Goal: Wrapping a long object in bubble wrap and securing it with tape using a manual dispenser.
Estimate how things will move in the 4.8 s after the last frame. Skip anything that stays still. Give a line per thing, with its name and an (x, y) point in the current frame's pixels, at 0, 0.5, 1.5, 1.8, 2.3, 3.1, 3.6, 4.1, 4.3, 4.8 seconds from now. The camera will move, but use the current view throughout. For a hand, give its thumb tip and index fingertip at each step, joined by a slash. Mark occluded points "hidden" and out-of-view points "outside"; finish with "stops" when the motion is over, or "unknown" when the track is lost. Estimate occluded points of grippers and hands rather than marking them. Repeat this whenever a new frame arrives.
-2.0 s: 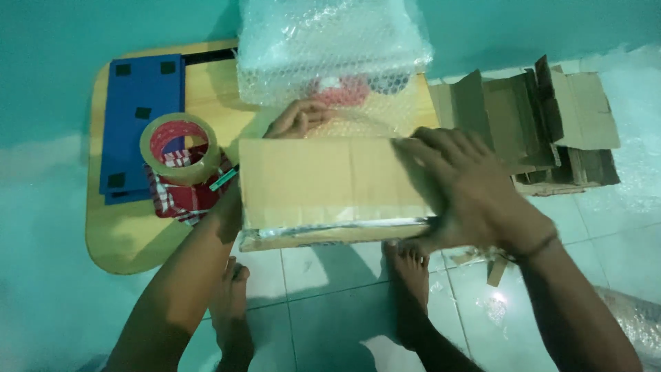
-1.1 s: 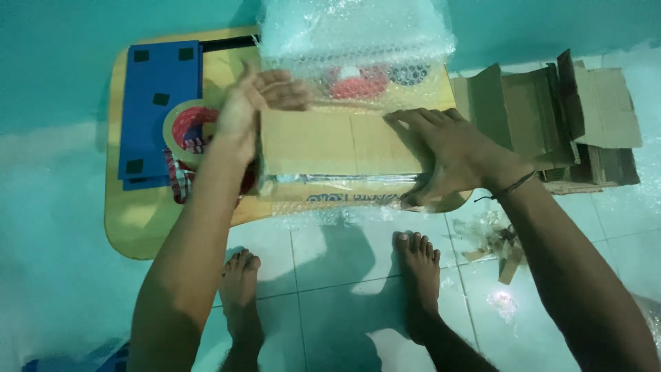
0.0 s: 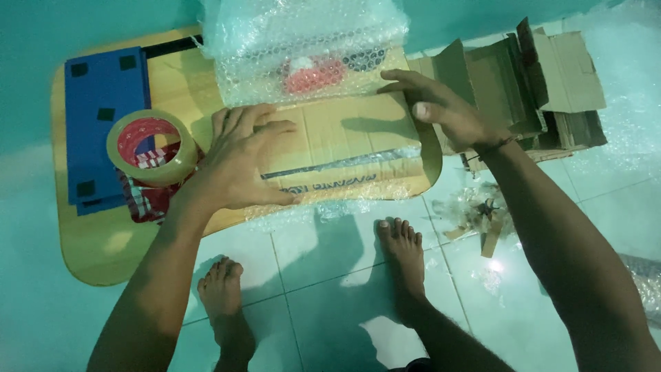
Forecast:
flat cardboard package: (328, 152) (323, 151) (318, 154) (320, 153) (317, 153) (314, 154) (320, 153) (317, 150) (318, 150) (321, 146)
bubble wrap sheet: (308, 67) (308, 67) (308, 67) (317, 72) (315, 73) (317, 76) (305, 82) (290, 83) stops
left hand: (296, 204)/(298, 131) (297, 203)/(296, 132) (311, 193)/(312, 146) (313, 196)/(314, 157) (334, 204)/(324, 181) (319, 178)/(324, 193) (325, 176)/(322, 182) (322, 170)/(322, 178) (320, 164)/(321, 174) (320, 161)/(319, 168)
right hand: (414, 114)/(381, 75) (377, 157)/(374, 92) (372, 212)/(366, 197) (378, 197)/(377, 193) (370, 189)/(373, 177) (324, 189)/(333, 179) (326, 187)/(334, 178) (325, 188)/(329, 189) (324, 187)/(329, 187) (324, 189)/(330, 181)

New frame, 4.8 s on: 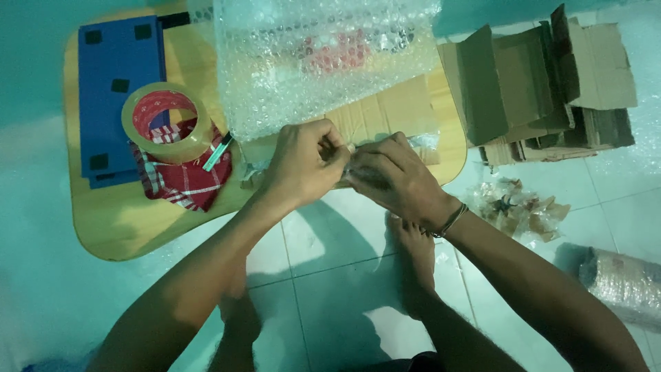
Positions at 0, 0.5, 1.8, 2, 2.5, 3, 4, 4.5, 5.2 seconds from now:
bubble wrap sheet: (320, 62) (320, 63) (304, 85) (304, 83) (303, 81) (298, 85) (293, 92) stops
left hand: (344, 146)/(342, 154) (345, 146)/(343, 153) (353, 246)/(354, 242) (328, 279)/(326, 280) (300, 256)/(292, 264) (292, 264)/(289, 262) (304, 224)/(304, 221) (291, 215)/(292, 224) (301, 228)/(302, 226)
right hand: (346, 176)/(354, 168) (344, 183)/(333, 180) (361, 186)/(363, 179) (359, 180)/(362, 171) (356, 181)/(357, 177) (358, 184)/(357, 176) (315, 206)/(318, 212) (317, 213)/(319, 218) (310, 205)/(308, 202)

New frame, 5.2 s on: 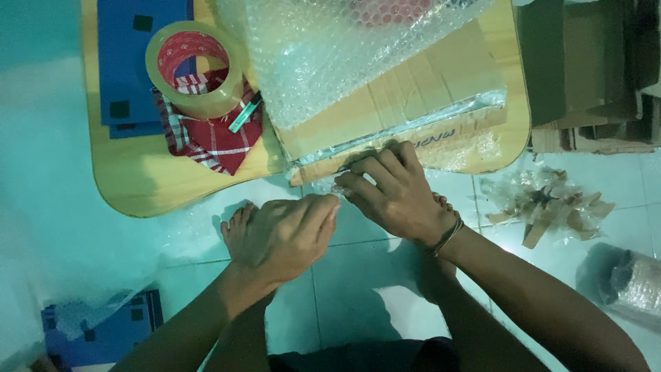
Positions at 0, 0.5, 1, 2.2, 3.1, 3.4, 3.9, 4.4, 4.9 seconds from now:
bubble wrap sheet: (341, 46) (340, 44) (332, 48) (316, 55) (317, 52) (318, 54) (314, 58) (315, 63) (316, 63)
left hand: (333, 207)/(335, 204) (339, 210)/(330, 213) (336, 206)/(331, 207) (319, 164)/(339, 184) (329, 165)/(334, 149) (331, 167)/(340, 137) (331, 157)/(336, 152) (350, 175)/(334, 171) (345, 163)/(342, 160)
right hand: (341, 181)/(340, 177) (337, 182)/(339, 178) (342, 182)/(340, 183) (331, 164)/(353, 168) (341, 156)/(361, 169) (346, 154)/(364, 168) (350, 160)/(348, 162) (349, 160)/(344, 161) (351, 160)/(354, 168)

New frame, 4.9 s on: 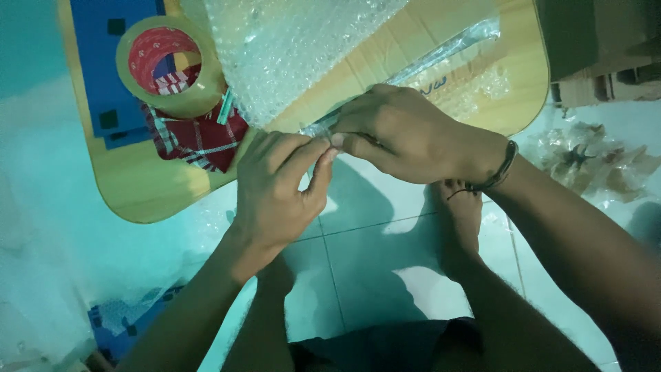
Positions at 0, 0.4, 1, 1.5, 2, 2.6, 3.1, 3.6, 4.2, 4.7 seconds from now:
flat cardboard package: (384, 68) (385, 68) (381, 73) (378, 75) (378, 75) (375, 81) (377, 85) (376, 79) (373, 71) (366, 68)
bubble wrap sheet: (291, 41) (292, 41) (292, 44) (299, 36) (299, 36) (322, 15) outside outside outside outside
left hand: (333, 149)/(329, 145) (317, 144)/(323, 149) (303, 222)/(290, 214) (311, 221)/(310, 220) (316, 229)/(317, 220) (347, 199)/(337, 183) (326, 151)/(323, 148) (320, 124)/(325, 117) (326, 110)/(330, 100) (318, 106)/(315, 105)
right hand: (337, 144)/(344, 152) (337, 149)/(332, 145) (343, 149)/(334, 145) (369, 187)/(368, 192) (443, 163)/(454, 146) (428, 166)/(426, 160) (421, 108)/(431, 81) (398, 18)/outside (470, 144)/(459, 111) (489, 113)/(453, 106)

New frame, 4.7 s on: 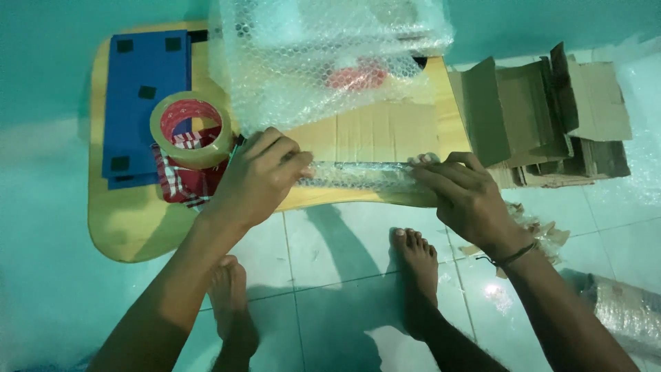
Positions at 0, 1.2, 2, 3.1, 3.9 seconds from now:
flat cardboard package: (346, 143) (347, 148) (349, 151) (352, 146) (356, 156)
bubble wrap sheet: (320, 77) (319, 77) (325, 80) (334, 77) (320, 89)
roll of packing tape: (191, 128) (191, 128) (183, 119) (111, 116) (139, 115)
left hand: (308, 166)/(306, 164) (278, 152)/(283, 157) (188, 143)/(215, 121) (98, 136)/(114, 142) (343, 65)/(333, 13)
right hand: (433, 182)/(408, 174) (415, 179)/(414, 165) (377, 182)/(379, 156) (400, 188)/(389, 133) (395, 187)/(385, 159)

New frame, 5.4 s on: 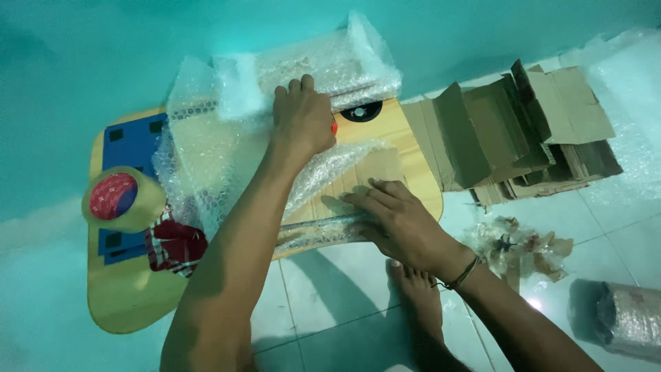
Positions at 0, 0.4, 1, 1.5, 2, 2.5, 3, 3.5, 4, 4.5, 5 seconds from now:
flat cardboard package: (330, 205) (331, 205) (332, 207) (327, 208) (323, 206) (316, 206) (315, 201) (316, 201) (312, 194) stops
bubble wrap sheet: (243, 160) (234, 157) (230, 162) (242, 163) (237, 157) (257, 146) (242, 124) (252, 141) (242, 145) stops
red tape dispenser: (333, 126) (338, 120) (346, 111) (355, 102) (377, 67) (262, 227) (270, 182) (315, 233) (317, 233) (319, 231) (324, 233)
left hand: (325, 135)/(319, 114) (314, 132)/(308, 114) (313, 133)/(309, 121) (360, 114)/(344, 105) (397, 92)/(365, 38) (269, 236)/(281, 187) (274, 207)/(270, 148) (323, 257)/(319, 215) (322, 254)/(315, 213) (316, 254)/(311, 210) (320, 255)/(308, 208)
right hand: (357, 230)/(347, 202) (358, 232)/(347, 199) (359, 231)/(344, 203) (359, 232)/(343, 200) (354, 231)/(346, 193) (352, 234)/(343, 204) (349, 237)/(341, 203) (358, 227)/(342, 207) (323, 240)/(325, 225) (342, 229)/(347, 235) (349, 234)/(361, 246)

